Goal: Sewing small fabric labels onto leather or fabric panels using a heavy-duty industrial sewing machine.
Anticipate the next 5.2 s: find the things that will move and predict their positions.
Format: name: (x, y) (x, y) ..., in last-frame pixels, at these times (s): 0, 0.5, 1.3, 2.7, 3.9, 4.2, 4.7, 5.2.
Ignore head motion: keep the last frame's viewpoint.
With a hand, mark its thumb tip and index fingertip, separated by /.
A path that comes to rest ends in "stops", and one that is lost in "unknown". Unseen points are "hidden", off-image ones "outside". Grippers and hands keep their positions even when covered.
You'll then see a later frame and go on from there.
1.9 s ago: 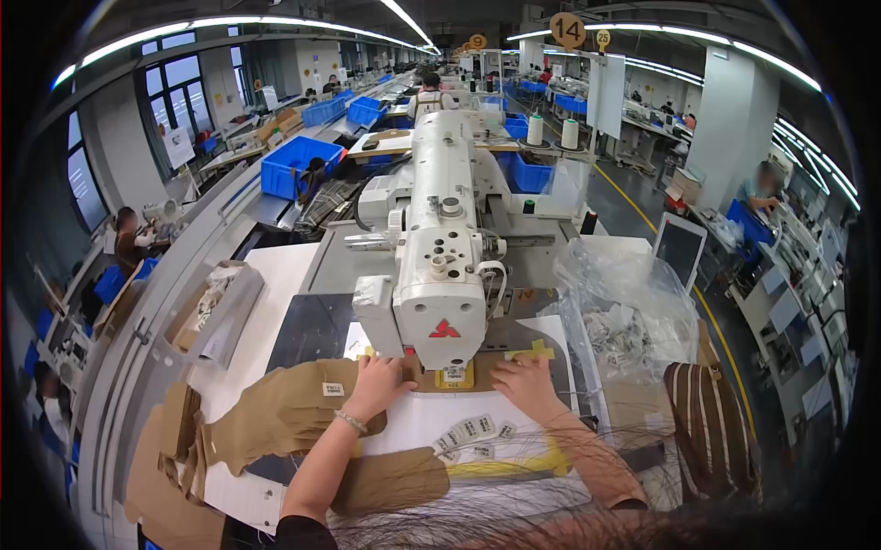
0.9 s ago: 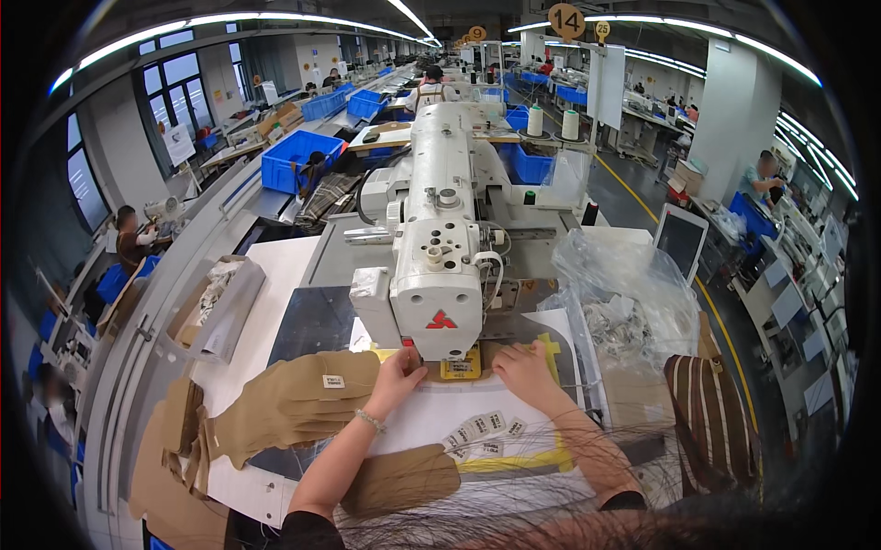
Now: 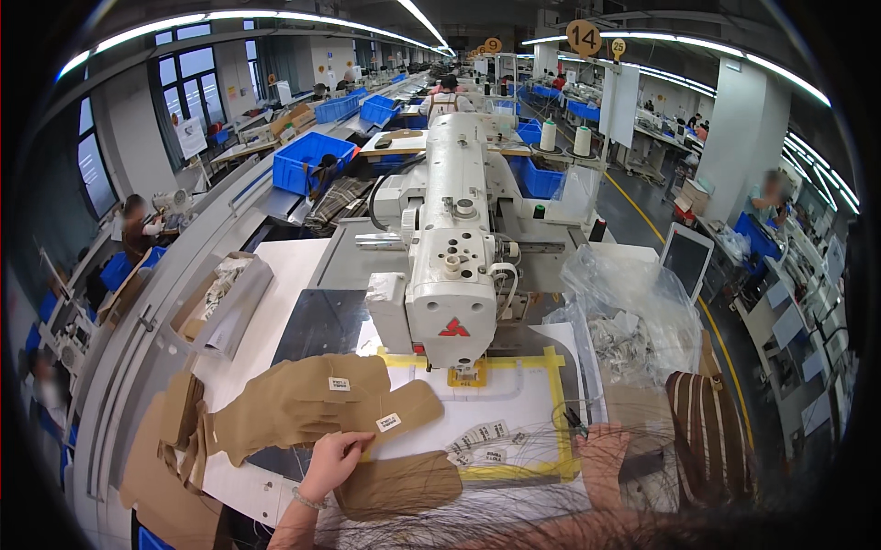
tan rounded fabric panel: (392, 417) (370, 426) (357, 417) (325, 389) stops
green and black thread snips: (575, 422) (585, 401) (433, 396) (573, 407) stops
small white backing square: hidden hidden hidden hidden (483, 396) (468, 380) hidden hidden
left hand: (358, 445)/(369, 437) (333, 458)/(341, 443) (328, 454)/(337, 440) (422, 440)/(427, 415) (471, 405)/(473, 391) (460, 412)/(468, 396) (458, 426)/(466, 391) (457, 425)/(466, 393)
right hand: (581, 438)/(591, 433) (584, 407)/(587, 399) (444, 398)/(432, 389) (527, 449)/(526, 430) (486, 398)/(484, 375) (491, 404)/(491, 396) (489, 410)/(480, 396) (491, 417)/(481, 392)

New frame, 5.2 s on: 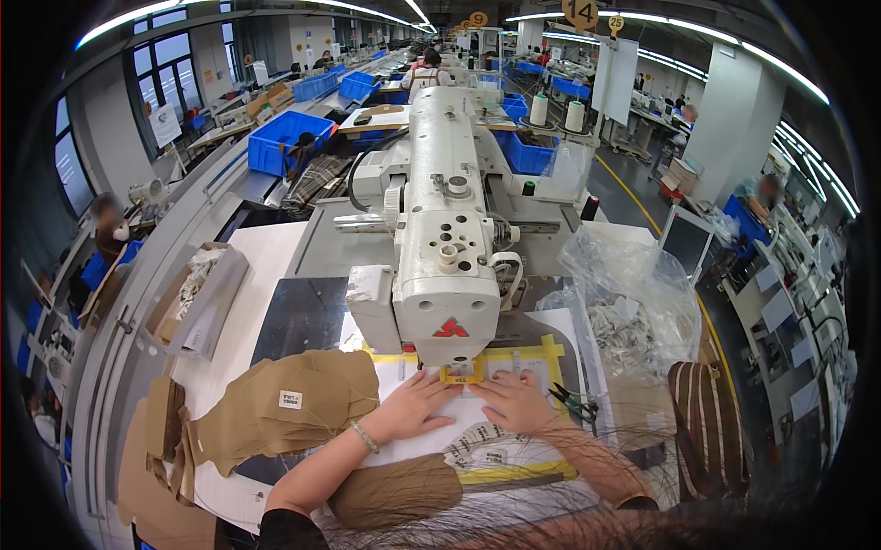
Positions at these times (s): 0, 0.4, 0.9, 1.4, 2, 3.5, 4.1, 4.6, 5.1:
tan rounded fabric panel: (395, 491) (395, 491) (395, 491) (395, 491) (396, 488) (394, 484) (403, 486) (450, 420) (460, 377)
left hand: (450, 422)/(459, 387) (448, 418)/(458, 388) (423, 474)/(425, 444) (421, 483)/(424, 459) (421, 481)/(431, 455) (456, 501)/(442, 453) (368, 506)/(361, 479) (400, 424)/(408, 414) (416, 374)/(422, 367)
right hand: (486, 412)/(474, 387) (485, 414)/(476, 388) (493, 469)/(486, 444) (450, 479)/(443, 451) (461, 487)/(455, 461) (443, 511)/(432, 484) (466, 495)/(445, 479) (502, 414)/(491, 404) (509, 369)/(500, 360)

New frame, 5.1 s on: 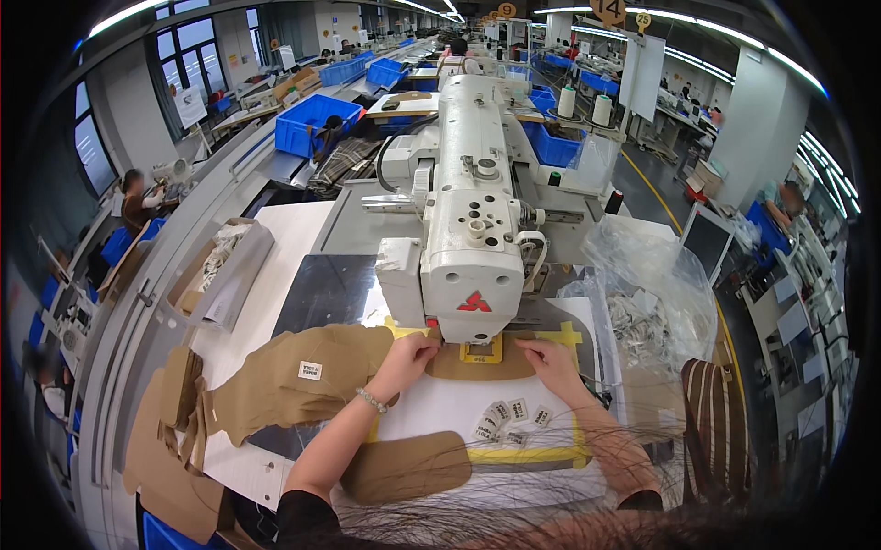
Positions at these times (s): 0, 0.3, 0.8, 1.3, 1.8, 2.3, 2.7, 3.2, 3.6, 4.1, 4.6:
left hand: (435, 353)/(442, 346) (431, 340)/(433, 332) (429, 342)/(430, 334) (429, 344)/(430, 336) (430, 344)/(428, 342) (432, 344)/(429, 343) (421, 350)/(417, 343) (428, 389)/(433, 361) unknown
right hand: (527, 353)/(519, 344) (527, 340)/(520, 332) (526, 345)/(521, 337) (526, 346)/(521, 336) (527, 347)/(522, 338) (528, 348)/(522, 339) (528, 358)/(527, 343) (527, 391)/(528, 369) (527, 393)/(529, 368) (525, 398)/(528, 372) (522, 388)/(528, 355)

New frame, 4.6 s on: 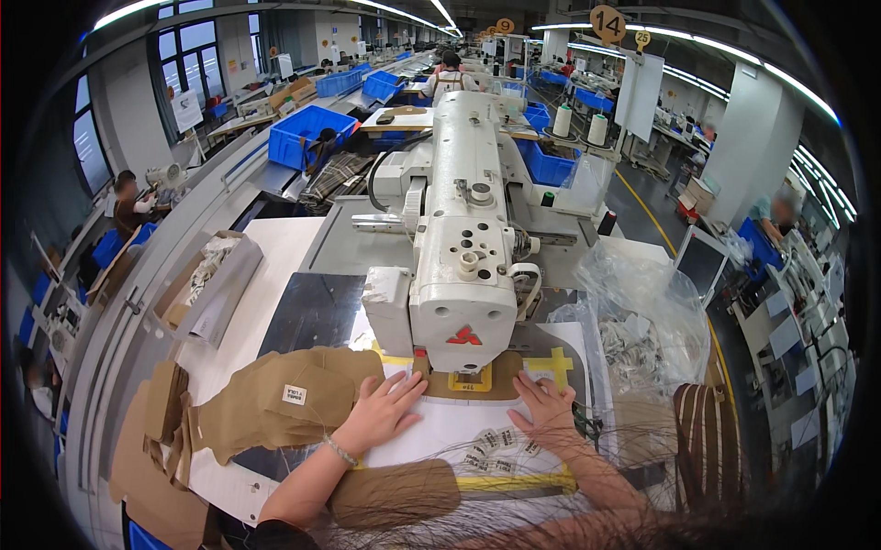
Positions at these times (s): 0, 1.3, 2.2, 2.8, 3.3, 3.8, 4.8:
small white printed label: (508, 437) (508, 437) (511, 438) (470, 405) (466, 391) (467, 382) (464, 382)
left hand: (417, 416)/(422, 385) (416, 416)/(420, 386) (422, 419)/(430, 392) (464, 411)/(466, 406) (456, 397)/(456, 395) (452, 397)/(462, 386) (444, 405)/(450, 382)
right hand: (511, 414)/(518, 381) (516, 420)/(517, 400) (511, 453)/(510, 437) (467, 414)/(468, 404) (464, 397)/(468, 387) (480, 394)/(475, 386) (487, 397)/(471, 385)

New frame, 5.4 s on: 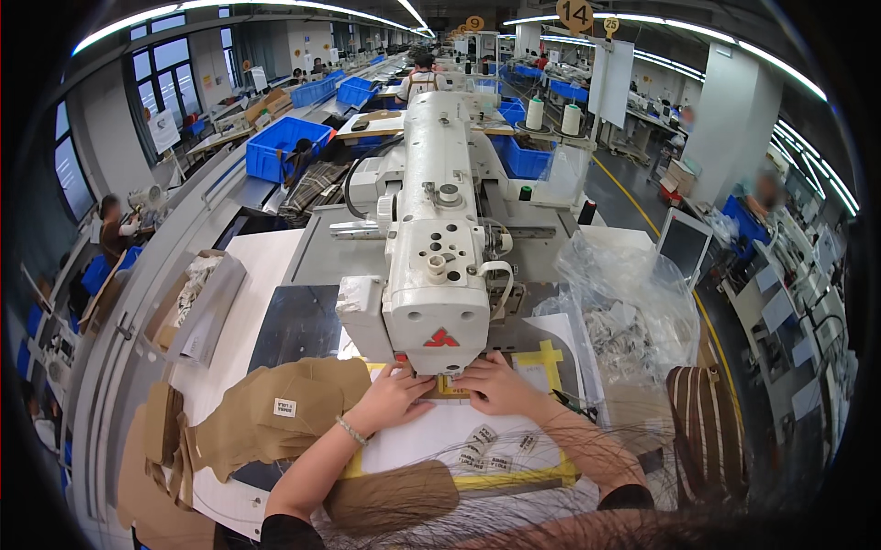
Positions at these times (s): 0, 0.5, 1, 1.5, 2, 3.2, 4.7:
tan rounded fabric panel: (449, 379) (445, 377) (446, 373) (450, 373) (443, 376) (445, 371) (432, 393)
green and black thread snips: (578, 408) (578, 408) (578, 408) (578, 408) (578, 408) hidden (505, 398)
small white printed label: (449, 382) (448, 382) hidden hidden hidden hidden (431, 397)
left hand: (427, 408)/(432, 385) (421, 405)/(423, 379) (420, 406)/(423, 381) (432, 409)/(441, 381) (429, 406)/(439, 384) (428, 395)/(437, 375) (401, 406)/(392, 379)
right hand: (473, 392)/(458, 387) (471, 393)/(456, 384) (476, 393)/(460, 377) (472, 404)/(460, 389) (456, 411)/(451, 398) (535, 406)/(542, 399) (498, 402)/(490, 390)

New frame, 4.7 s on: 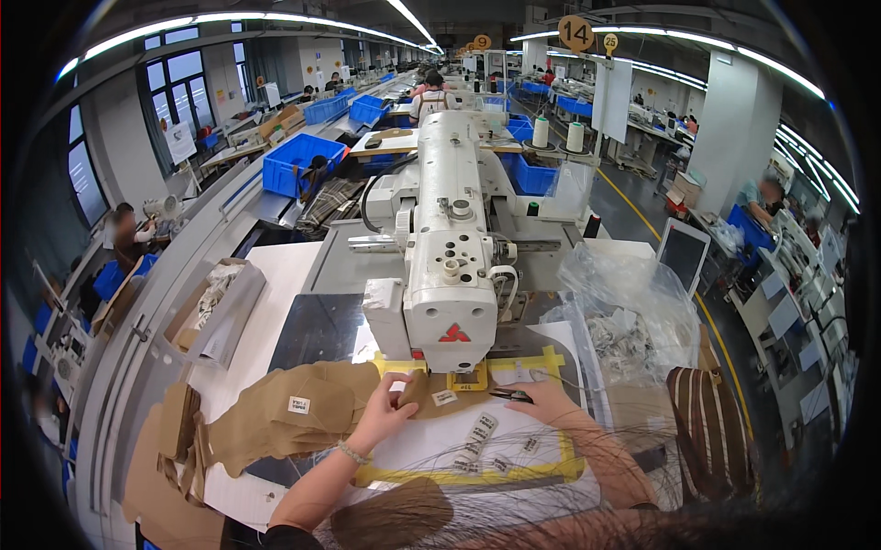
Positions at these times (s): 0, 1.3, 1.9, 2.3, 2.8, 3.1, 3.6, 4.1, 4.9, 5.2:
tan rounded fabric panel: (445, 393) (337, 402) (321, 404) (328, 395) stops
green and black thread snips: (513, 396) (434, 389) (549, 412) (563, 416) stops
small white printed label: (443, 397) (342, 406) (327, 403) (317, 400) stops
bunch of white backing squares: hidden hidden hidden hidden hidden hidden (616, 357) (543, 378) stops
left hand: (415, 407)/(406, 381) (311, 416)/(296, 388) (360, 423)/(344, 383) (438, 444)/(443, 420) (465, 449)/(475, 428) (463, 444)/(473, 425) (458, 447)/(467, 427) (443, 456)/(451, 434) (474, 428)/(478, 402) (476, 415)/(477, 402)
right hand: (507, 403)/(500, 391) (434, 401)/(439, 393) (547, 422)/(557, 402) (644, 400)/(651, 403) (660, 344)/(658, 331) (654, 350)/(655, 338) (615, 363)/(619, 355) (554, 379)/(554, 364) (494, 411)/(497, 412) (476, 412)/(478, 413)

